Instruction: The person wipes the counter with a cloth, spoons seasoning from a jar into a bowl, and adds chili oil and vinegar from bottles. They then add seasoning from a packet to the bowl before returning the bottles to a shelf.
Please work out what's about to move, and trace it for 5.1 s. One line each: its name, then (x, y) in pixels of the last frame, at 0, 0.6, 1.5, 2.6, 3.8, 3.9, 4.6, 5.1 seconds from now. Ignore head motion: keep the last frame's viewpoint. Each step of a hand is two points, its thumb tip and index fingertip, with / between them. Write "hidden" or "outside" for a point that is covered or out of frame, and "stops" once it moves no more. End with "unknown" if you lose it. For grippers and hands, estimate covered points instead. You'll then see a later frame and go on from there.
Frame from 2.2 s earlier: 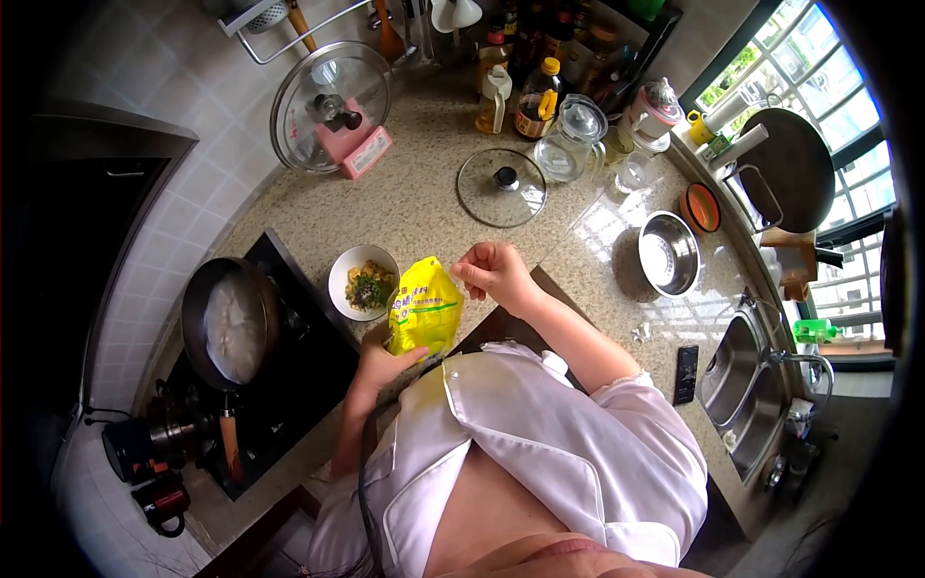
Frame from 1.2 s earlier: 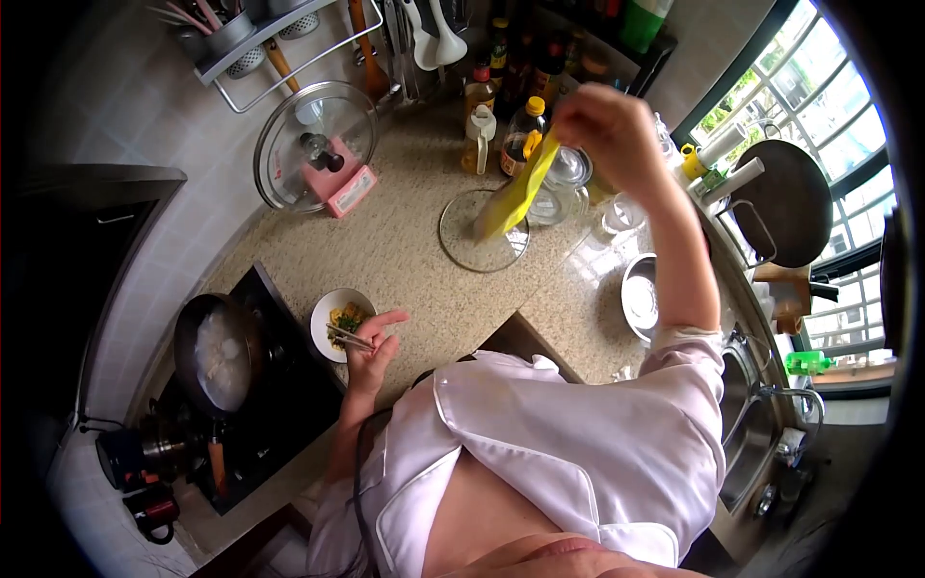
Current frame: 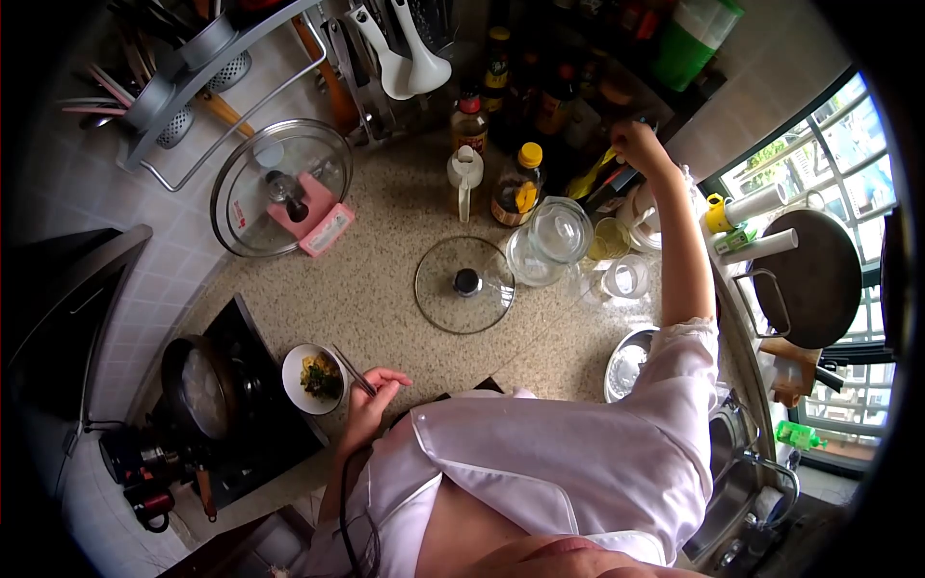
pair of chopsticks: (353, 370) (347, 378) (342, 387) (345, 369) (353, 348) stops
dark sauce bottle with yellow cap and handle: (517, 188) (517, 188) (532, 162) (553, 134) stops
left hand: (397, 385)/(404, 381) (392, 392)/(399, 389) (385, 400)/(390, 395) (384, 384)/(391, 380) (388, 360)/(393, 357) (389, 361)/(394, 358) (384, 351)/(388, 351) (384, 355)/(389, 354)
right hand: (619, 145)/(615, 144) (612, 138)/(602, 130) (543, 124)/(555, 108) (562, 74)/(583, 53) (534, 62)/(542, 40) (521, 61)/(527, 40) (537, 23)/(547, 6) (543, 32)/(552, 17)

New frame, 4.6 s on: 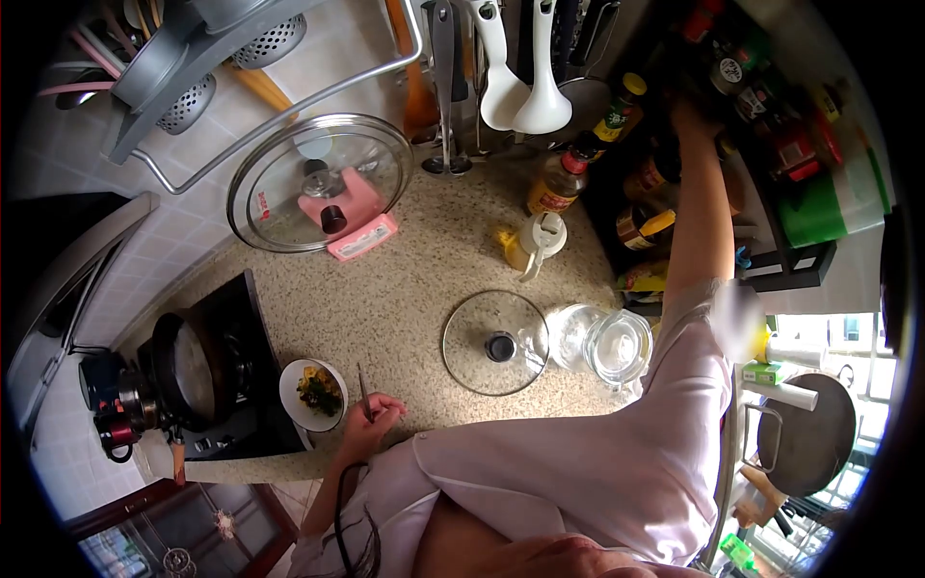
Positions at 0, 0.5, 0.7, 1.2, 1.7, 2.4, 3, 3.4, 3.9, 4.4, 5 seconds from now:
amber bottle with red neck and orange label: (556, 185) (556, 185) (556, 185) (556, 185) (556, 185) (556, 185) (556, 185) (556, 185) (560, 186) (629, 180) (632, 186)
dark bottle with red cap and orange label: (647, 175) (647, 175) (647, 175) (647, 175) (647, 175) (652, 172) (645, 160) (644, 155) (671, 140) hidden hidden
left hand: (397, 410)/(401, 408) (397, 415)/(401, 413) (401, 418)/(405, 416) (396, 423)/(401, 421) (400, 418)/(404, 417) (406, 423)/(408, 419) (402, 419)/(405, 414) (405, 418)/(408, 416) (401, 421)/(404, 419) stops
right hand: (674, 85)/(691, 69) (678, 99)/(692, 84) (673, 119)/(681, 103) (627, 92)/(637, 66) (637, 95)/(651, 78) (684, 140)/(685, 124) (672, 114)/(672, 105) (674, 118)/(672, 99) (566, 167)/(582, 138) (659, 149)/(671, 121) (651, 154)/(669, 132)

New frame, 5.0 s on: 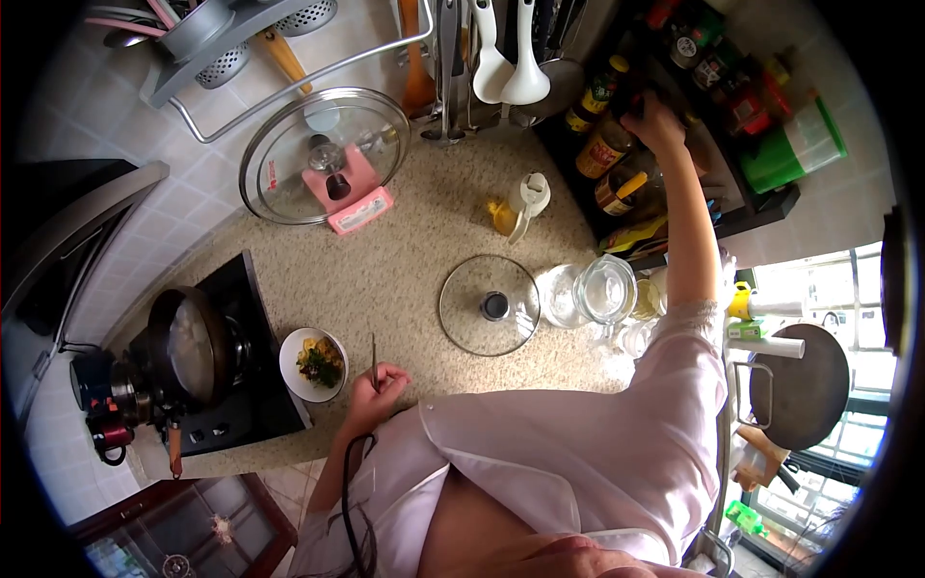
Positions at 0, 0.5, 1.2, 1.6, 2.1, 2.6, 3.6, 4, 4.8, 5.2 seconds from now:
pair of chopsticks: (374, 360) (370, 364) (376, 362) (375, 363) (375, 362) (382, 362) (377, 368) (372, 375) (358, 391) (355, 387)
dark sauce bottle with yellow cap and handle: (626, 186) (626, 186) (626, 186) (630, 181) (629, 175) (637, 171) stops
oil dispenser with white lid: (520, 204) (520, 204) (520, 204) (520, 204) (520, 204) (520, 204) (517, 206) (514, 211) (527, 203) (593, 200)
left hand: (403, 382)/(405, 379) (401, 384)/(403, 381) (405, 384)/(406, 381) (404, 383)/(406, 380) (402, 385)/(406, 382) (409, 382)/(410, 380) (405, 388)/(407, 385) (400, 396)/(403, 391) (389, 413)/(393, 407) (386, 409)/(391, 403)
right hand: (621, 122)/(637, 104) (612, 121)/(629, 104) (644, 154)/(665, 147) (649, 142)/(670, 133) (640, 140)/(661, 131) (551, 188)/(572, 177) (534, 172)/(558, 172) (533, 211)/(555, 196) (533, 211)/(520, 217) (585, 198)/(569, 202)

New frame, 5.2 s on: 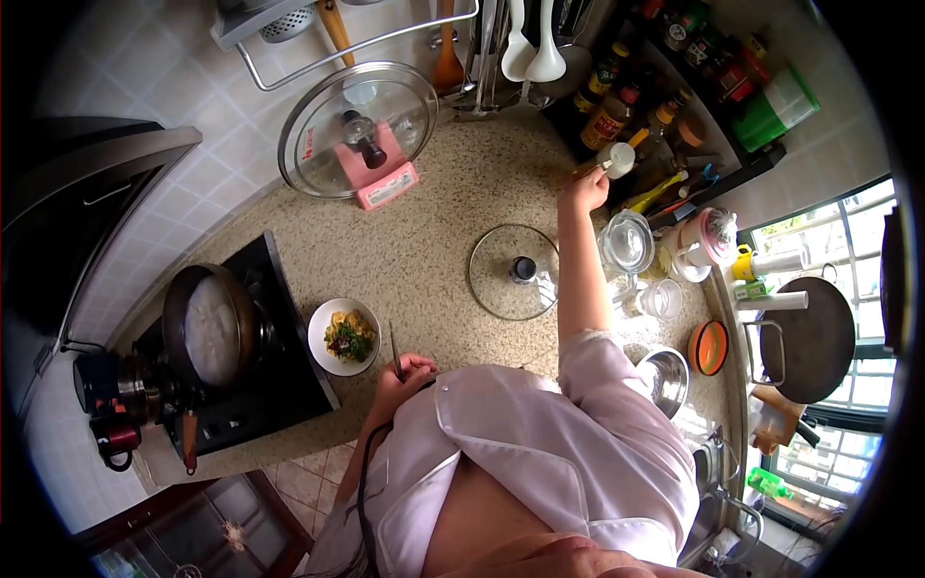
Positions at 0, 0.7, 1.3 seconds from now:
oil dispenser with white lid: (607, 166) (641, 168) (641, 168)
right hand: (599, 165)/(585, 169) (631, 159)/(629, 161) (618, 151)/(625, 177)

